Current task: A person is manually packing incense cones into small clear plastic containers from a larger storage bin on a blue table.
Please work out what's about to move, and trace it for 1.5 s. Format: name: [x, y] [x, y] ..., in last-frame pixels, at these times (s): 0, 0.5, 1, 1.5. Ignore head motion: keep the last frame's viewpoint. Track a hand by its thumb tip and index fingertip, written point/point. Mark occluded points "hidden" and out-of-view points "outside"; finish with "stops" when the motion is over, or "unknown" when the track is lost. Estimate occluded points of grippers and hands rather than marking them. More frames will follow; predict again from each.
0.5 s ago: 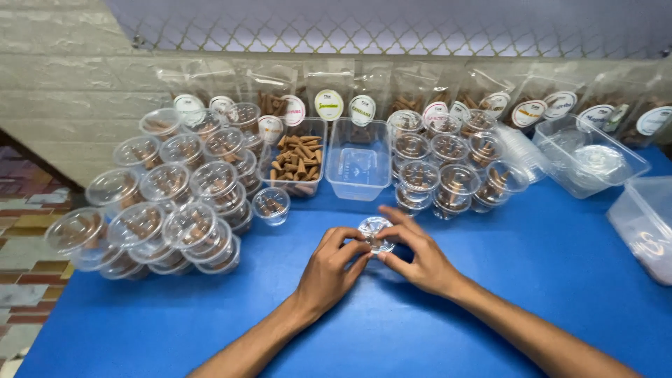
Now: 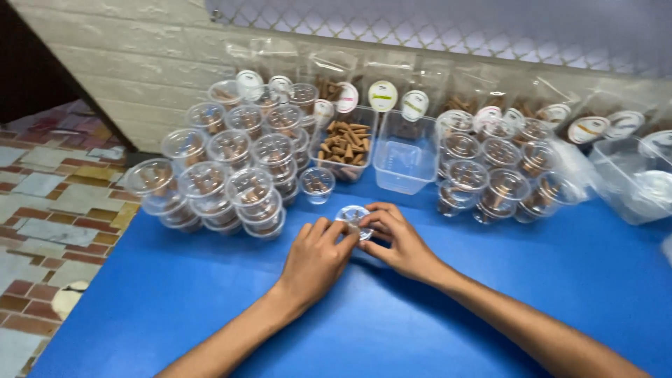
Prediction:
small clear lidded cup of incense cones: [354, 224] [309, 217] [304, 214] [303, 214]
left hand: [351, 244]/[357, 240] [306, 238]/[312, 235] [300, 233]/[305, 235] [297, 231]/[304, 231]
right hand: [360, 245]/[362, 225] [316, 237]/[319, 217] [317, 233]/[319, 212] [320, 232]/[320, 209]

